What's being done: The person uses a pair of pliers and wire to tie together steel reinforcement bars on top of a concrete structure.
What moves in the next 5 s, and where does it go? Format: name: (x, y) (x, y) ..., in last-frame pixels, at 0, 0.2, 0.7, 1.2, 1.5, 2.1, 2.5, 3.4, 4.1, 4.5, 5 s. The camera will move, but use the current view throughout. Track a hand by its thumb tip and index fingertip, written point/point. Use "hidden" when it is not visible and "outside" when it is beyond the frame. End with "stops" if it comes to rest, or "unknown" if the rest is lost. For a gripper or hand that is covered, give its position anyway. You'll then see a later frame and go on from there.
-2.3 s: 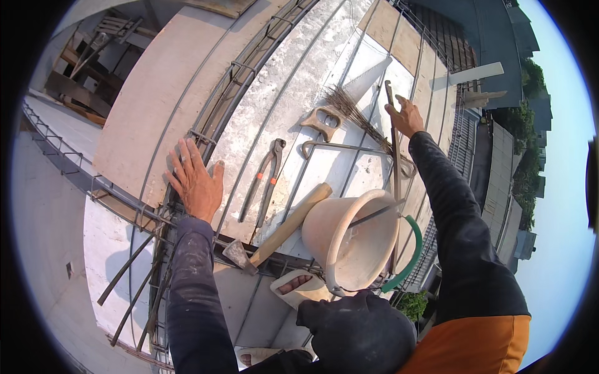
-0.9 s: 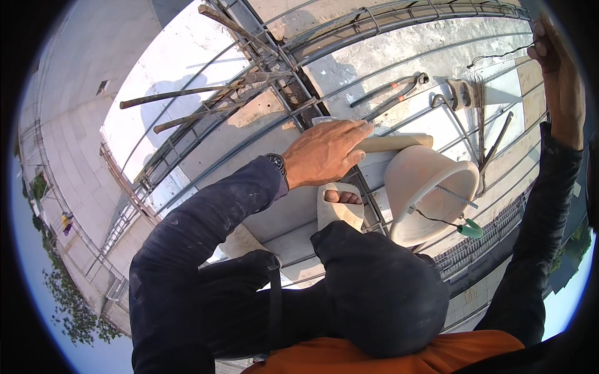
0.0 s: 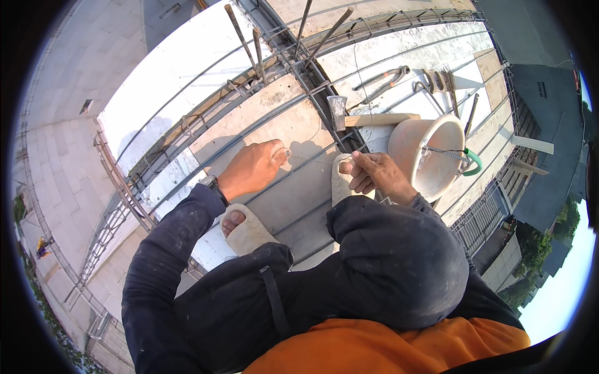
thin piece of tie wire: (368, 117) (325, 158) (295, 163) (291, 162) (298, 176) (287, 177) (269, 162) (238, 177) (235, 172) (278, 133) (292, 133)
loose steel reinforcement bar: (262, 120) (262, 120) (262, 120) (262, 120) (262, 120) (262, 120) (262, 120) (236, 142) (235, 142) (250, 129) (245, 123)
left hand: (286, 153)/(277, 156) (297, 148)/(288, 154) (287, 166)/(282, 176) (277, 167)/(280, 165) (287, 186)/(290, 183) (254, 181)/(260, 169) (215, 170)/(210, 158) (199, 177)/(194, 170) stops
right hand: (353, 155)/(354, 167) (332, 158)/(339, 139) (304, 167)/(300, 160) (305, 168)/(297, 160) (311, 177)/(303, 171) (306, 177)/(302, 172) (281, 163)/(281, 164) (241, 185)/(239, 180) (237, 179)/(242, 176) (277, 139)/(284, 140) (287, 139)/(290, 140)

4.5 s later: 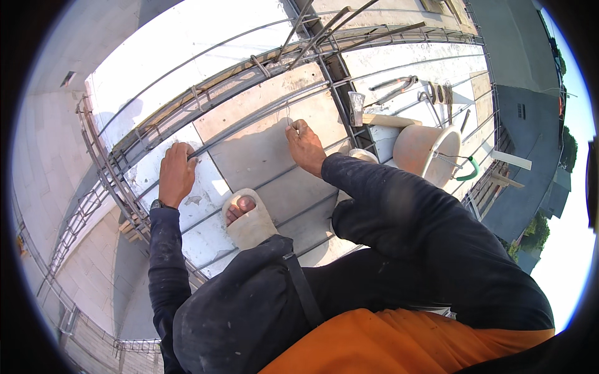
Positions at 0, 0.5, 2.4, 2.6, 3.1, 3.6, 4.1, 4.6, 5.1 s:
thin piece of tie wire: (289, 122) (304, 124) (288, 116) (288, 106) (302, 111) (300, 113) (302, 119) (303, 113) (302, 111)
loose steel reinforcement bar: (257, 114) (253, 107) (246, 112) (247, 112) (253, 117) (273, 116) stops
left hand: (193, 161)/(190, 153) (193, 157)/(189, 150) (197, 161)/(196, 147) (198, 161)/(196, 147) (197, 163)/(198, 150) (198, 162)/(199, 149) (257, 98)/(263, 91) (284, 96)/(296, 91) (280, 95)/(287, 94)
right hand: (289, 128)/(292, 130) (299, 129)/(299, 131) (285, 119)/(290, 124) (288, 110)/(294, 116) (299, 89)/(312, 87) (287, 90)/(293, 79) (291, 101)/(305, 89) (301, 115)/(302, 120) (307, 110)/(303, 121)

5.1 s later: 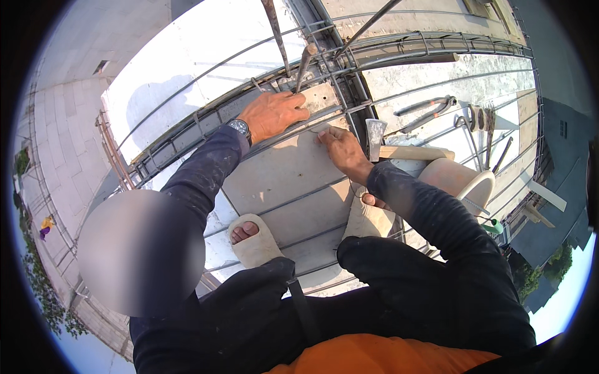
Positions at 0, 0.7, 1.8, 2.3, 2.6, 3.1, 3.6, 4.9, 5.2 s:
thin piece of tie wire: (320, 134) (333, 128) (330, 137) (322, 135) (321, 133) (334, 134) (351, 150) (326, 121) (320, 122)
loose steel reinforcement bar: (290, 133) (290, 133) (290, 133) (290, 133) (290, 133) (290, 133) (290, 133) (314, 121) (316, 121)
left hand: (294, 118)/(302, 116) (307, 112)/(314, 111) (140, 187)/(139, 185) (135, 198)/(150, 189) (137, 193)/(151, 186) (191, 163)/(191, 143) (308, 116)/(309, 114) (314, 117)/(313, 111) (314, 113)/(313, 108)
right hand: (324, 135)/(321, 143) (335, 126)/(337, 132) (355, 103)/(354, 101) (354, 106)/(352, 100) (349, 110)/(348, 103) (349, 110)/(347, 107) (334, 131)/(331, 104) (340, 135)/(334, 114) (339, 134)/(333, 119)

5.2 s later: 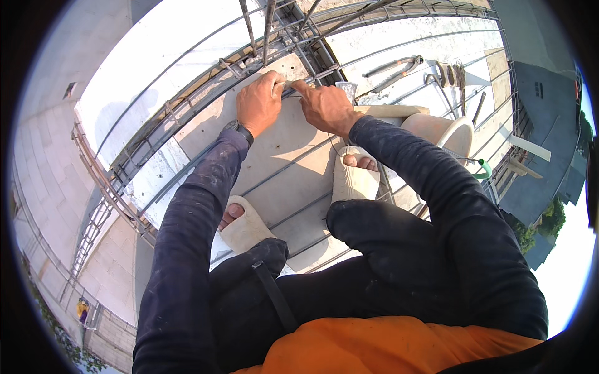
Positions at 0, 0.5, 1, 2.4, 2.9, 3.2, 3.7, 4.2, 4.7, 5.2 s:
pliers with orange-banded handles: (393, 73) (393, 73) (393, 73) (393, 73) (393, 73) (400, 71) (419, 86) (224, 142) (213, 139) (172, 160)
thin piece of tie wire: (288, 87) (299, 97) (285, 89) (304, 134) (293, 127) stops
loose steel reinforcement bar: (285, 93) (234, 125) (225, 135) (258, 108) stops
left hand: (281, 84)/(279, 79) (283, 87)/(281, 83) (285, 92)/(279, 81) (287, 86)/(284, 80) (284, 89)/(285, 85) (283, 90)/(289, 87) (238, 130)/(241, 116) (240, 127)/(239, 120) stops
right hand: (309, 101)/(301, 87) (311, 104)/(313, 101) (292, 80)/(292, 82) (310, 110)/(303, 91) (396, 58)/(408, 75) (396, 58)/(405, 74) (428, 72)/(416, 69) (336, 75)/(332, 62) (333, 79)/(334, 69) (329, 87)/(332, 78)

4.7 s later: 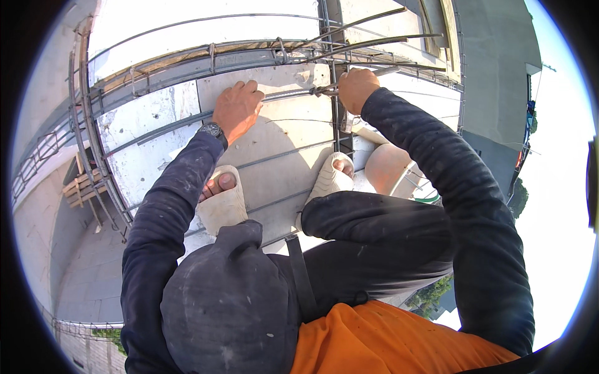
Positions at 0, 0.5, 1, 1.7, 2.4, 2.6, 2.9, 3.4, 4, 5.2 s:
pliers with orange-banded handles: (341, 87) (329, 83) (323, 85) (362, 94) (365, 88) (348, 87) (362, 101) (365, 102) (364, 117) (351, 106)
left hand: (259, 105)/(261, 98) (259, 104)/(260, 99) (259, 104)/(261, 100) (327, 144)/(323, 77) (336, 118)/(343, 96) (299, 102)/(315, 79) (344, 123)/(353, 92) (340, 126)/(340, 111) (342, 127)/(346, 103) (352, 118)/(360, 96)
right hand: (348, 97)/(348, 90) (349, 101)/(348, 96) (342, 97)/(343, 94) (350, 110)/(352, 108) (354, 118)/(352, 100) (348, 118)/(350, 106) (337, 120)/(343, 113) (364, 126)/(357, 104) (368, 128)/(365, 89) (366, 115)/(372, 103)

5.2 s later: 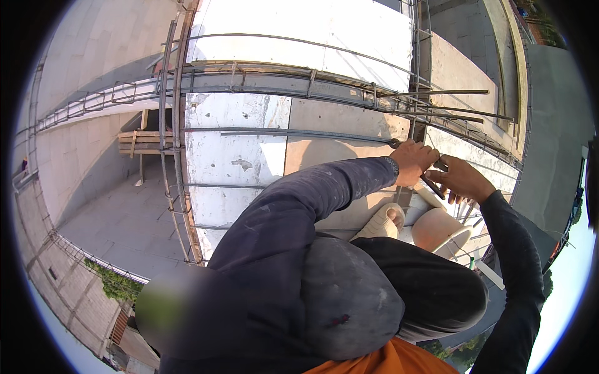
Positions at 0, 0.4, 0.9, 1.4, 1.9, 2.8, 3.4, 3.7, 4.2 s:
pliers with orange-banded handles: (426, 168) (422, 173) (429, 171) (418, 179) (395, 189) (296, 141) (369, 147) stops
thin piece of tie wire: hidden hidden hidden hidden hidden (88, 174) (261, 156) (310, 180) (333, 131)
left hand: (421, 178)/(434, 160) (411, 182)/(419, 176) (411, 172)/(423, 164) (410, 184)/(411, 176) (384, 194)/(398, 181) (96, 185)/(102, 179) (243, 177)/(249, 169) (279, 191)/(283, 183) (274, 177)/(284, 187)
right hand: (435, 179)/(443, 169) (429, 192)/(434, 155) (454, 160)/(466, 131) (416, 197)/(421, 189) (393, 199)/(390, 205) (319, 159)/(312, 148) (374, 170)/(391, 164) (332, 184)/(335, 176) (390, 118)/(390, 133)

